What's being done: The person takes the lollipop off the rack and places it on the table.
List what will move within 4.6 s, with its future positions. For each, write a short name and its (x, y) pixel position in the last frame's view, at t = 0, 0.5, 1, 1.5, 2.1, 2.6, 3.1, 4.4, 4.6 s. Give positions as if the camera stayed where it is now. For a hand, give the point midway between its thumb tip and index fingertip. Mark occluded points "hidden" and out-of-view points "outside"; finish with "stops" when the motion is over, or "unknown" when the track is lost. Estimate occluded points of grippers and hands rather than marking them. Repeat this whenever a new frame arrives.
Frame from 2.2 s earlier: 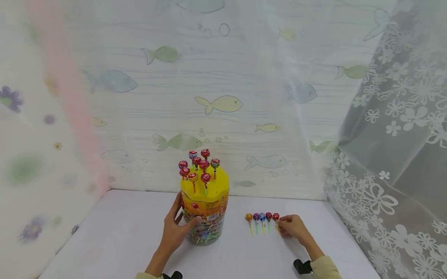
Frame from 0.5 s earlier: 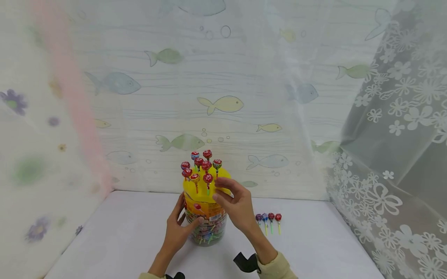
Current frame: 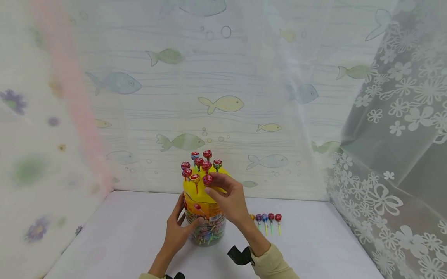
pink lollipop with green stick: (207, 181) (208, 180) (218, 180) (239, 201) (264, 223) (283, 228) (285, 224) (290, 221) (290, 221)
right hand: (206, 181) (205, 181) (214, 182) (234, 203) (261, 223) (281, 228) (284, 226) (287, 226) (283, 224)

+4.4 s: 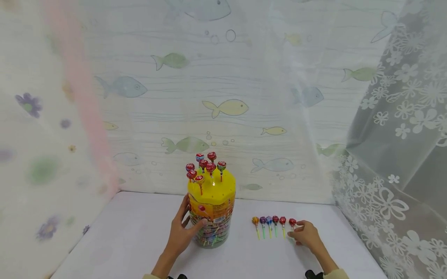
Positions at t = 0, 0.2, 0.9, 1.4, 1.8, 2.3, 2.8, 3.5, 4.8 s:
green lollipop with red stick: (221, 167) (221, 167) (221, 167) (221, 167) (221, 167) (221, 167) (225, 161) (244, 190) (299, 227)
right hand: (291, 229) (287, 227) (248, 186) (226, 170) (219, 170) (218, 169) (220, 163) (240, 193) (296, 229)

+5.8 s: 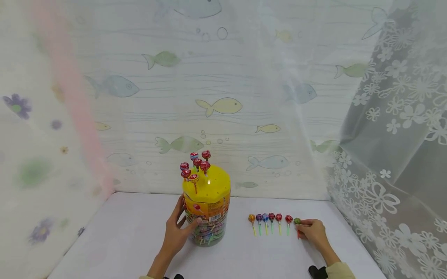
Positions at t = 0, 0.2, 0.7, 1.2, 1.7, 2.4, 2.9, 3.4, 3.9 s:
right hand: (297, 225) (294, 223) (292, 222) (288, 230) (263, 228) (219, 189) (195, 181) stops

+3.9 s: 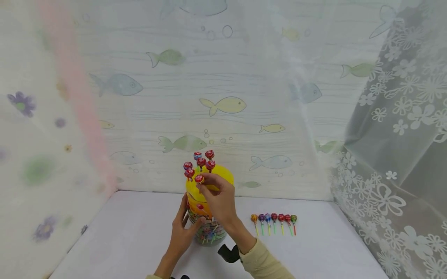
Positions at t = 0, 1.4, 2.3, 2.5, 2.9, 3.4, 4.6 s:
orange lollipop with orange stick: (200, 180) (226, 183) (250, 210) (254, 213) (258, 217) (260, 221) (259, 224)
right hand: (197, 180) (221, 184) (246, 211) (250, 215) (256, 219) (258, 223) (257, 231)

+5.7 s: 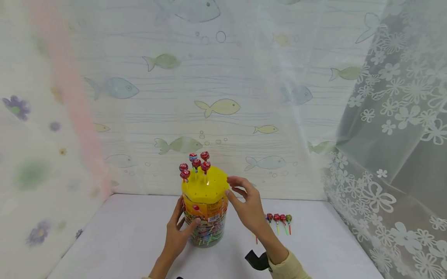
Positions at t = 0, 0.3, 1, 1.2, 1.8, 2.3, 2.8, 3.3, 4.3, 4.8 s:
red lollipop with yellow stick: (205, 167) (205, 167) (205, 167) (205, 167) (204, 168) (205, 165) (206, 166) (217, 181) (256, 213) (266, 216)
right hand: (224, 184) (214, 176) (206, 174) (205, 174) (203, 171) (202, 167) (202, 168) (214, 184) (253, 214) (264, 219)

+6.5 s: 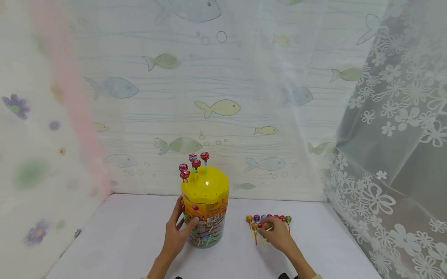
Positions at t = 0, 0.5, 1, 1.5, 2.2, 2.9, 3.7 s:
red lollipop with teal stick: (205, 157) (205, 157) (205, 157) (205, 157) (205, 157) (204, 153) (215, 154)
right hand: (257, 228) (240, 208) (222, 173) (206, 162) (204, 160) (202, 155) (211, 158)

